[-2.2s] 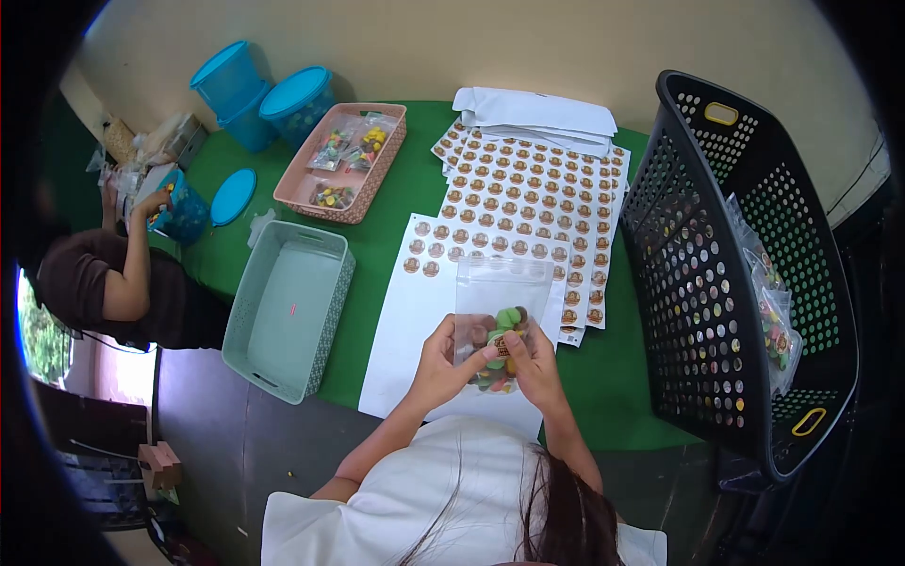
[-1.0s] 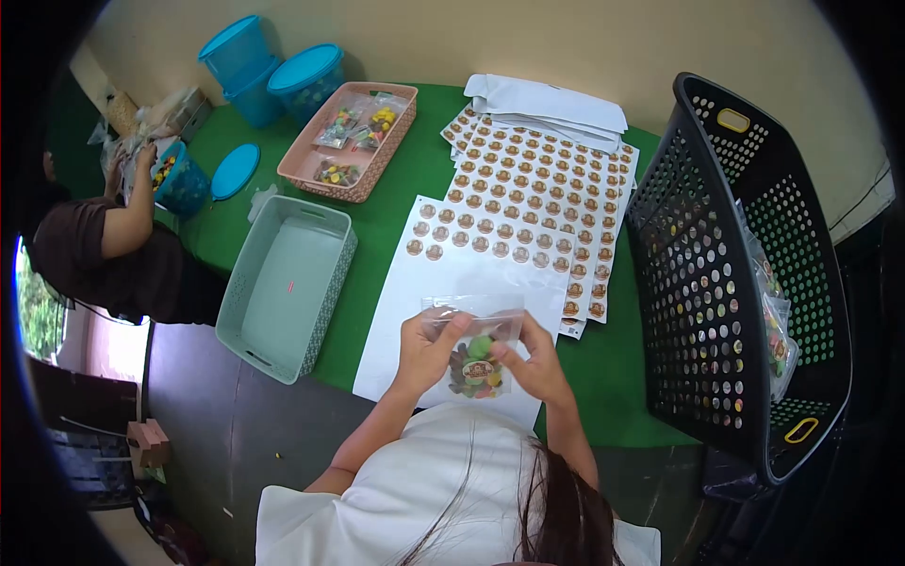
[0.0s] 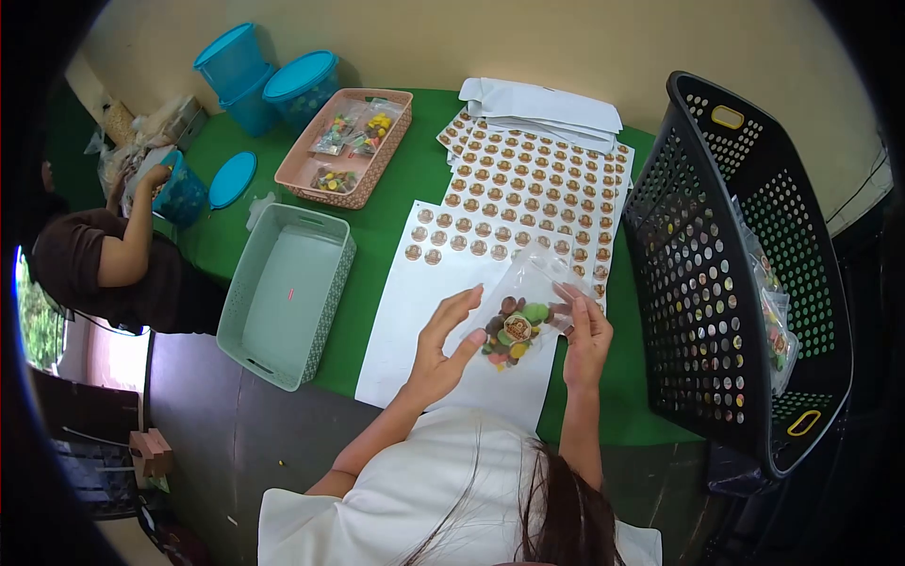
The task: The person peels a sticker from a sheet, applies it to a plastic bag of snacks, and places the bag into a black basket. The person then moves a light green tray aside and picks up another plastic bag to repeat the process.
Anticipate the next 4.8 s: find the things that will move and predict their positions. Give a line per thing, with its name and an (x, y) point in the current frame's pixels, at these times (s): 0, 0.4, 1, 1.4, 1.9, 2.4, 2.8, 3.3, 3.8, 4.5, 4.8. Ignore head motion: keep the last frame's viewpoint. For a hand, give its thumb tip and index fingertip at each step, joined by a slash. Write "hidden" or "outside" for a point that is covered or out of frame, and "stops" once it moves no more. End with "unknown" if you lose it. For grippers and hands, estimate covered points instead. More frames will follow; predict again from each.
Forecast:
clear bag of green and brown snacks: (523, 314) (478, 330) (498, 380) (493, 378) (514, 326) (484, 314) (481, 330) (508, 315) (783, 208) hidden hidden
left hand: (482, 336)/(477, 289) (485, 338)/(482, 300) (506, 351)/(505, 323) (489, 351)/(496, 339) (479, 331)/(476, 300) (516, 369)/(488, 302) (484, 341)/(472, 302) (477, 335)/(469, 292) (450, 310)/(437, 268) (341, 278)/(326, 268) (325, 287)/(320, 271)
right hand: (580, 300)/(563, 288) (503, 366)/(501, 320) (521, 353)/(518, 347) (521, 353)/(514, 345) (562, 316)/(552, 311) (519, 352)/(519, 325) (503, 345)/(529, 313) (526, 353)/(532, 324) (767, 214)/(801, 223) (473, 339)/(473, 319) (469, 342)/(473, 322)

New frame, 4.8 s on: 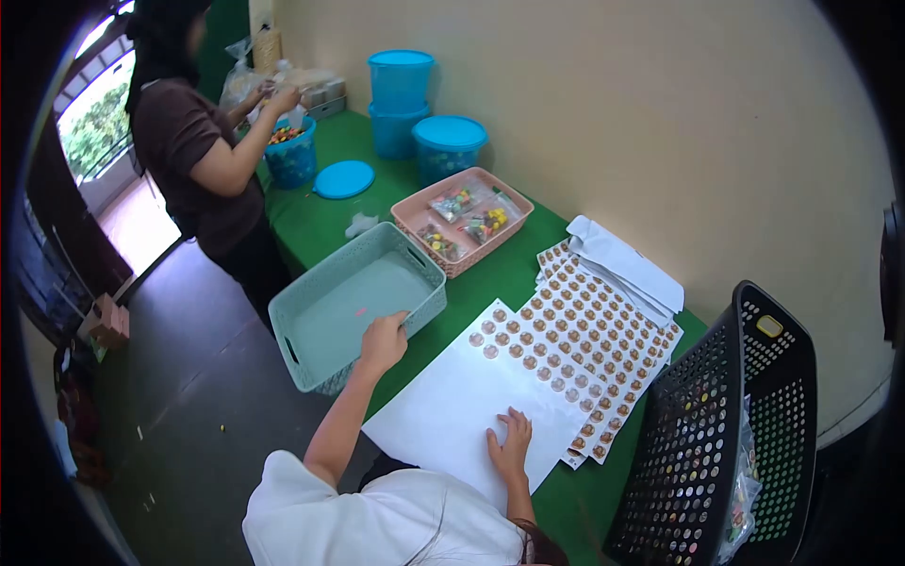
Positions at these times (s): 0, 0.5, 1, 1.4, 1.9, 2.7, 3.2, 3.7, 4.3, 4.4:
light green plastic tray: (358, 307) (542, 335) (574, 362) (578, 392) (566, 391) (574, 300) (501, 210) (486, 223) stops
pink plastic tray: (462, 219) (462, 219) (462, 219) (454, 231) (382, 307) stops
clear bag of brown and yellow snacks: (440, 242) (440, 242) (440, 242) (430, 255) (343, 338) stops
left hand: (404, 328)/(407, 313) (560, 398)/(567, 373) (472, 238)/(471, 221) (448, 285)/(440, 277) (356, 394)/(343, 384) (485, 330)/(476, 296) (467, 226)/(443, 214) (459, 232)/(452, 228) (369, 357)/(343, 328) (380, 364)/(357, 331)
right hand: (490, 432)/(501, 418) (470, 433)/(535, 395) (576, 452)/(595, 418) (585, 479)/(589, 445) (588, 474)/(581, 441) (568, 428)/(586, 394) (490, 438)/(506, 421) stops

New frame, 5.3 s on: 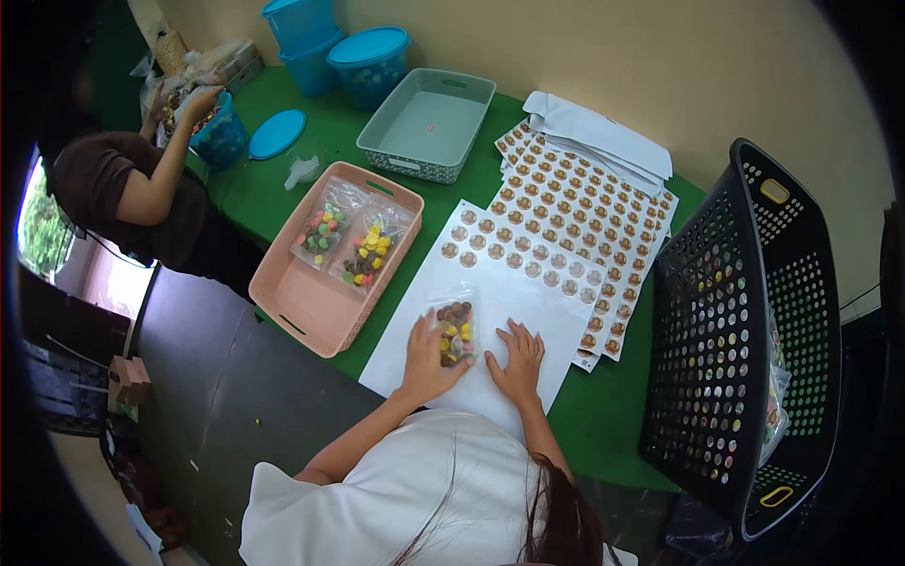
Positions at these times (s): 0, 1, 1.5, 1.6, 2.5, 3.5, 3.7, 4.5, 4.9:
clear bag of brown and yellow snacks: (452, 327) (396, 285) (401, 284) (407, 289) (510, 339) (519, 350) (520, 351) (522, 352) (523, 342)
round brown and white sticker: (468, 259) (468, 259) (475, 247) (511, 226) (525, 366) (514, 374) (515, 374) (517, 373) (522, 354)
left hand: (472, 367)/(459, 330) (417, 313)/(410, 296) (424, 315)/(417, 298) (427, 319)/(422, 301) (496, 366)/(498, 330) (489, 360)/(504, 338) (490, 361)/(506, 334) (492, 363)/(505, 341) (497, 345)/(508, 330)
right hand: (490, 356)/(501, 334) (463, 296)/(472, 271) (468, 280)/(477, 244) (490, 260)/(501, 230) (520, 383)/(527, 375) (511, 392)/(517, 389) (512, 393)/(518, 388) (516, 392)/(523, 387) (523, 374)/(526, 365)

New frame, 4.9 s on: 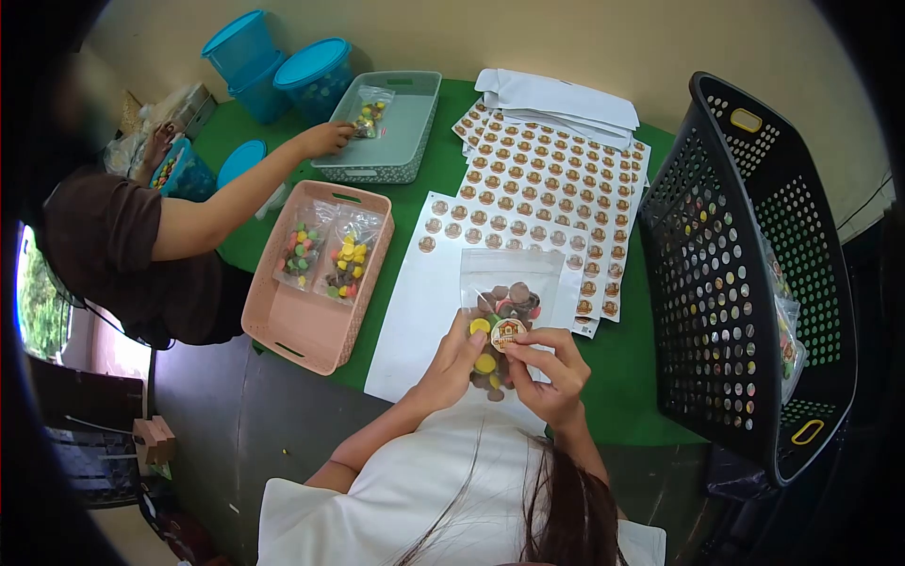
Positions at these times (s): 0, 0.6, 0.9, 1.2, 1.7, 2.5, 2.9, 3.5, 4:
clear bag of brown and yellow snacks: (505, 323) (503, 306) (504, 298) (505, 297) (504, 297) (503, 308) (504, 304) (521, 315) (509, 313)
round brown and white sticker: (509, 335) (521, 311) (516, 303) (510, 302) (508, 304) (504, 317) (504, 313) (519, 325) (512, 320)
left hand: (480, 331)/(491, 313) (483, 304)/(495, 300) (482, 298)/(492, 291) (485, 298)/(492, 288) (481, 295)/(495, 290) (479, 308)/(491, 293) (474, 302)/(491, 290) (485, 314)/(504, 307) (474, 310)/(496, 303)
right hand: (512, 356)/(512, 346) (525, 331)/(530, 327) (520, 322)/(523, 320) (517, 321)/(518, 315) (511, 337)/(515, 307) (503, 344)/(507, 296) unknown

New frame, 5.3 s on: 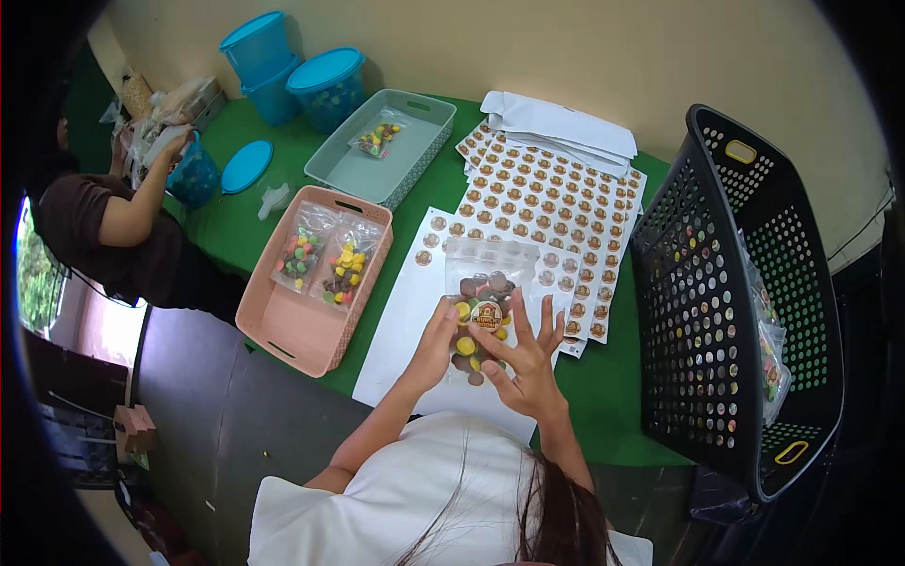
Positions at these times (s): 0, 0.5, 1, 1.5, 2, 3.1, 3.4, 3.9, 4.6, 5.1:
clear bag of brown and yellow snacks: (485, 311) (473, 308) (493, 319) (491, 324) (499, 325) (490, 318) (492, 307) (485, 301) (527, 345) (521, 347)
round brown and white sticker: (486, 316) (473, 314) (495, 326) (496, 328) (500, 331) (491, 324) (495, 312) (489, 303) (523, 359) (520, 361)
left hand: (450, 306)/(473, 299) (443, 305)/(468, 296) (465, 317)/(483, 312) (463, 321)/(480, 315) (468, 322)/(487, 313) (458, 314)/(481, 307) (460, 305)/(477, 302) (470, 306)/(473, 295) (508, 353)/(512, 347) (503, 359)/(508, 350)

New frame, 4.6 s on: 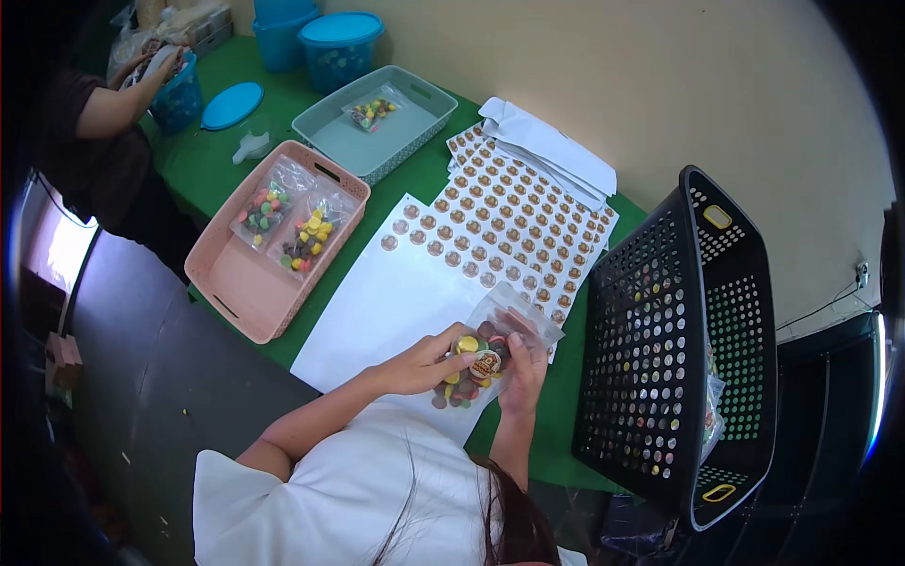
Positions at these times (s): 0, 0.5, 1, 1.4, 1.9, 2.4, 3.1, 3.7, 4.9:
clear bag of brown and yellow snacks: (491, 351) (484, 352) (459, 376) (453, 378) (457, 373) (473, 372) (458, 317) (458, 353) (452, 368)
round brown and white sticker: (485, 364) (481, 365) (457, 387) (451, 386) (450, 380) hidden hidden hidden (451, 378)
left hand: (473, 356)/(474, 350) (467, 360)/(469, 353) (472, 350)/(473, 342) (461, 338)/(466, 339) (458, 356)/(454, 347) (447, 354)/(448, 348) (460, 326)/(462, 288) (459, 355)/(454, 347) (459, 345)/(467, 334)
right hand: (514, 336)/(509, 313) (538, 325)/(499, 324) (485, 349)/(491, 343) (474, 348)/(487, 332) (471, 362)/(488, 368) (505, 372)/(508, 363) (486, 364)/(471, 331) (475, 357)/(473, 347) (488, 349)/(504, 330)

